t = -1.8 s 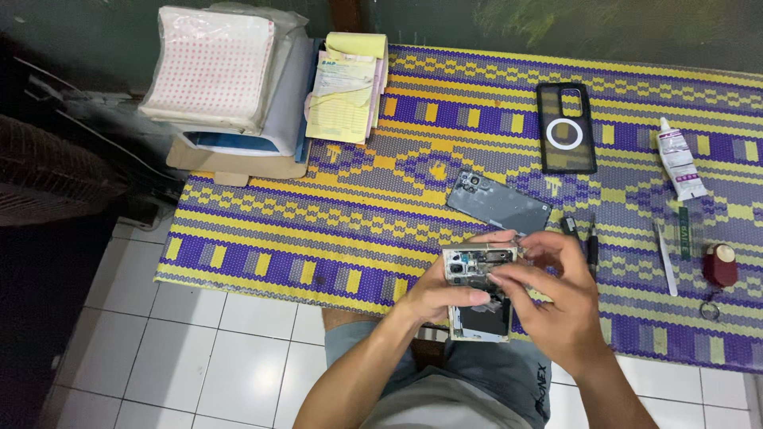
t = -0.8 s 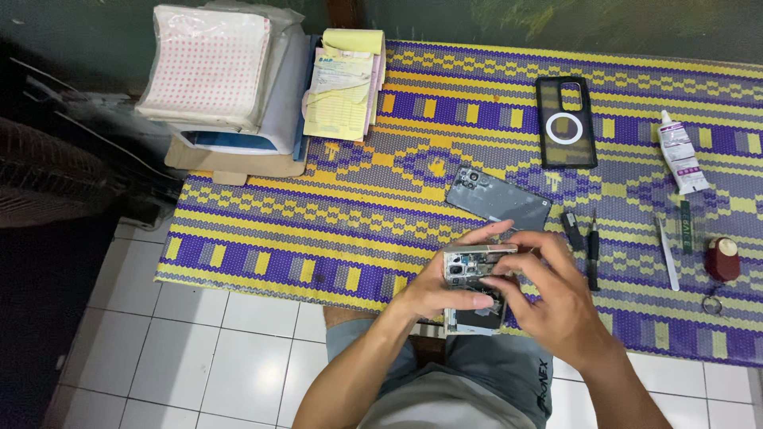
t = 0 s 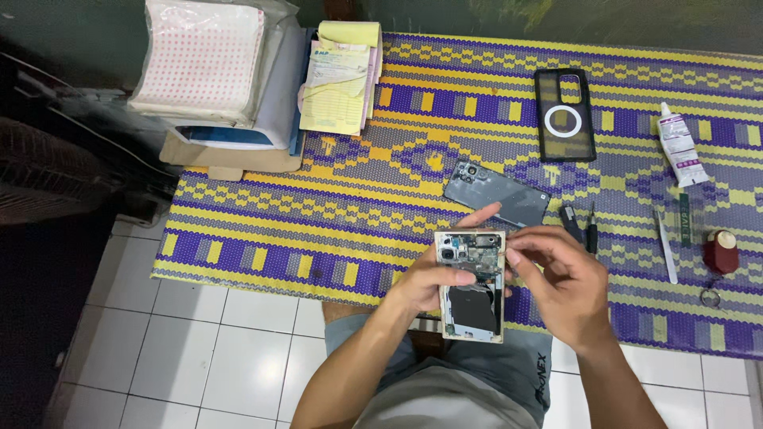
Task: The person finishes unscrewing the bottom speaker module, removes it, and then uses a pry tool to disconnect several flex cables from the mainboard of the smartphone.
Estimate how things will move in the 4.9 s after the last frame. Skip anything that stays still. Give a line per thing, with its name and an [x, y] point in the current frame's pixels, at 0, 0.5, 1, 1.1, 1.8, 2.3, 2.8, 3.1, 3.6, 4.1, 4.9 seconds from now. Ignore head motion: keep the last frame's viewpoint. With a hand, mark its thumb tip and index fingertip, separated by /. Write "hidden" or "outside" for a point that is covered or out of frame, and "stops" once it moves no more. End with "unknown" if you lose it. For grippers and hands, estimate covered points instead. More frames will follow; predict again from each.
left hand: [476, 289]/[497, 208] [469, 293]/[495, 205] [470, 289]/[491, 203] [470, 290]/[493, 205] [472, 284]/[493, 202] [463, 285]/[488, 202] [456, 278]/[482, 198] [458, 278]/[486, 201] [459, 275]/[485, 198] [457, 269]/[486, 195] [457, 291]/[486, 203]
right hand: [511, 256]/[510, 247] [515, 254]/[513, 246] [496, 277]/[496, 266] [497, 273]/[495, 267] [499, 275]/[502, 272] [499, 277]/[503, 276] [482, 298]/[481, 290] [498, 281]/[496, 268] [497, 281]/[490, 275] [495, 280]/[492, 269] [495, 284]/[491, 280]

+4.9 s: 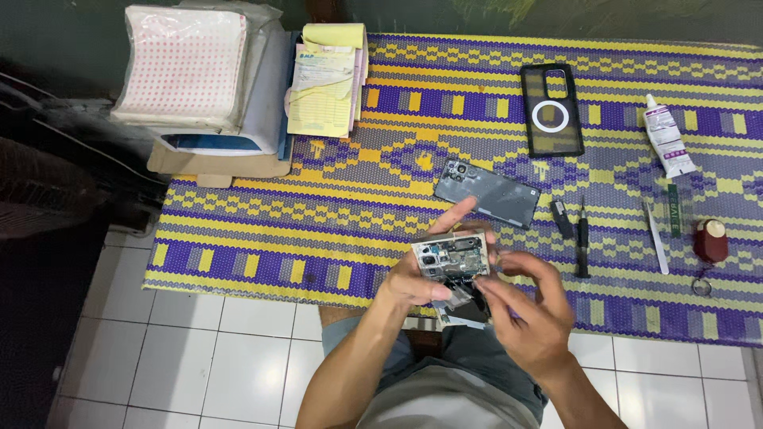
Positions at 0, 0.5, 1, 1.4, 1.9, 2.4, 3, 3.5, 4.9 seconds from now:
left hand: [448, 291]/[474, 201] [463, 311]/[489, 216] [459, 309]/[489, 216] [445, 302]/[477, 208] [438, 279]/[466, 196] [447, 291]/[479, 203] [458, 313]/[494, 211] [460, 323]/[504, 222] [469, 301]/[497, 204]
right hand: [486, 283]/[481, 279] [485, 282]/[482, 279] [493, 286]/[482, 288] [484, 303]/[481, 296] [479, 286]/[476, 283] [475, 285]/[496, 280] [476, 291]/[499, 232] [475, 293]/[478, 250] [465, 273]/[468, 239]

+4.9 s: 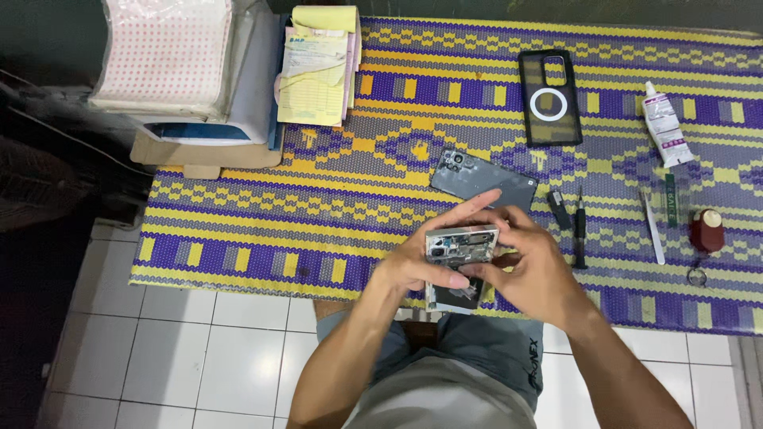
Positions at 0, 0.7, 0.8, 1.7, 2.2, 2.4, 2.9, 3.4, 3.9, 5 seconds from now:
opened smartphone with exposed internals: [458, 267] [472, 245] [472, 244] [470, 243] [468, 247] [467, 250] [469, 253] [467, 253] [471, 253] [473, 252]
left hand: [467, 295]/[495, 195] [459, 254]/[475, 195] [461, 252]/[476, 198] [464, 234]/[457, 177] [454, 258]/[455, 180] [453, 267]/[454, 188] [458, 270]/[462, 192] [453, 274]/[461, 194] [455, 275]/[471, 196] [460, 264]/[477, 190]
right hand: [463, 266]/[465, 230] [483, 246]/[491, 233] [483, 243]/[495, 235] [499, 247]/[480, 239] [493, 254]/[476, 245] [489, 255]/[472, 247] [484, 256]/[477, 253] [473, 257]/[522, 208] [480, 258]/[481, 216] [483, 256]/[478, 227]

